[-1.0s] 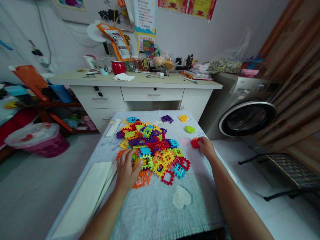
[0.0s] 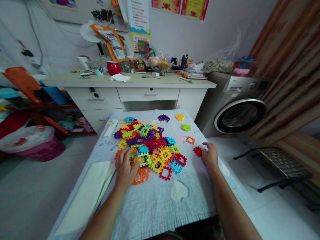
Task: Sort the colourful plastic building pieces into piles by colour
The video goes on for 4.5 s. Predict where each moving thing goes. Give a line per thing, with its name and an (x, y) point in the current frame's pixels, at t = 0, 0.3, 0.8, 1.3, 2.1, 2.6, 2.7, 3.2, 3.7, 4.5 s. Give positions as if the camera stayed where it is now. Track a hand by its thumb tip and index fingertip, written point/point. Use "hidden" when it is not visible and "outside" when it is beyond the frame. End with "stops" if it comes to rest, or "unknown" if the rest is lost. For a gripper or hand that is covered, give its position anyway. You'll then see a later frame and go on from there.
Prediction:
right hand: (204, 150)/(202, 145) (202, 150)/(199, 146) (186, 154)/(184, 151) (197, 153)/(197, 146) (189, 141)/(192, 136) (179, 144)/(179, 139) (177, 146)/(176, 142) (185, 146)/(183, 142) (194, 151)/(194, 141) (185, 131)/(189, 123)

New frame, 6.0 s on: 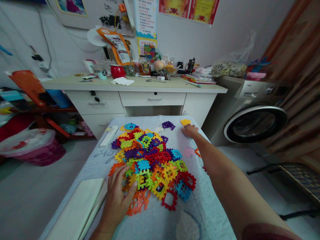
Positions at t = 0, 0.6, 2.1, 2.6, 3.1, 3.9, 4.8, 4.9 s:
solid red square piece: (208, 169) (208, 169) (210, 170) hidden hidden (215, 170) stops
light blue square piece: (175, 154) (175, 154) (175, 154) (175, 154) (175, 154) (176, 155) (191, 153) (201, 161)
right hand: (182, 128)/(184, 127) (192, 137)/(193, 130) (209, 175)/(207, 165) (201, 156)/(200, 147) (200, 153)/(200, 145) (176, 161)/(176, 151) (193, 151)/(189, 150) (202, 154)/(198, 154)

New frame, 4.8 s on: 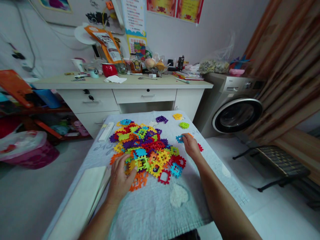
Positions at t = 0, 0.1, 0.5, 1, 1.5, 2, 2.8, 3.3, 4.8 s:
light blue square piece: (180, 139) (188, 143) (205, 162) (206, 165) stops
red square piece with cutout: (180, 161) (180, 161) (180, 161) (180, 161) (180, 161) (181, 160) (197, 147) stops
right hand: (183, 138)/(180, 138) (190, 139)/(187, 140) (207, 157)/(204, 158) (201, 158)/(203, 152) (196, 149)/(196, 142) (181, 167)/(179, 159) (198, 145)/(198, 143) (200, 143)/(201, 141) (181, 151)/(179, 147)

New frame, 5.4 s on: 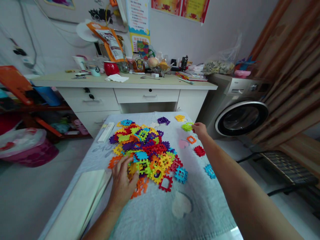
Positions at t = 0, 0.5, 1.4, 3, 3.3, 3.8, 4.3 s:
lime green plastic piece: hidden hidden (173, 157) hidden (187, 127) stops
red lattice square piece: (176, 164) (176, 164) (176, 164) (176, 164) (176, 164) (178, 160) (197, 147)

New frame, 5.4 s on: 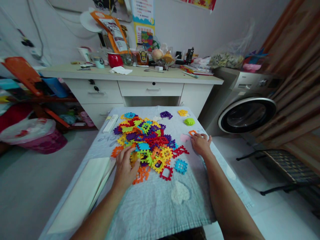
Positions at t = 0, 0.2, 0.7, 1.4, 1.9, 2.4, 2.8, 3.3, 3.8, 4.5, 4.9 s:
red triangular piece: (183, 150) (183, 150) (183, 149) (201, 143) (201, 143) (203, 145) (203, 145) (203, 145) (203, 145) hidden hidden
light blue window piece: (181, 166) (181, 166) (181, 166) (181, 166) (181, 166) (186, 163) (213, 161) (213, 166) stops
red square frame piece: (166, 173) (166, 173) (166, 173) (166, 173) (166, 173) (166, 173) (166, 173) (166, 173) (169, 171) (203, 143) (200, 144)
right hand: (192, 139)/(190, 139) (191, 140)/(188, 137) (187, 151)/(182, 147) (202, 146)/(204, 137) (198, 148)/(199, 140) (186, 169)/(185, 158) (207, 162)/(213, 155) (174, 181)/(173, 166) (172, 179)/(169, 165) (201, 145)/(205, 140) (194, 146)/(199, 139)

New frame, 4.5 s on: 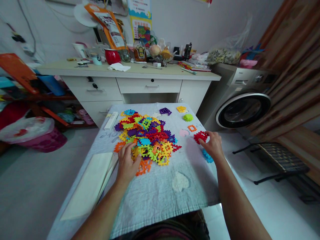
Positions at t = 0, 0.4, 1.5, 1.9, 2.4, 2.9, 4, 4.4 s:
red triangular piece: (176, 148) (176, 148) (201, 136) (204, 137) (204, 137) (204, 137) hidden hidden
yellow square frame piece: (166, 149) (166, 149) (166, 149) (166, 149) (168, 149) (181, 131) (179, 112) (179, 107)
right hand: (199, 139)/(203, 134) (193, 140)/(197, 133) (201, 137)/(204, 136) (188, 139)/(189, 135) (171, 149)/(171, 145) (183, 131)/(185, 130) unknown

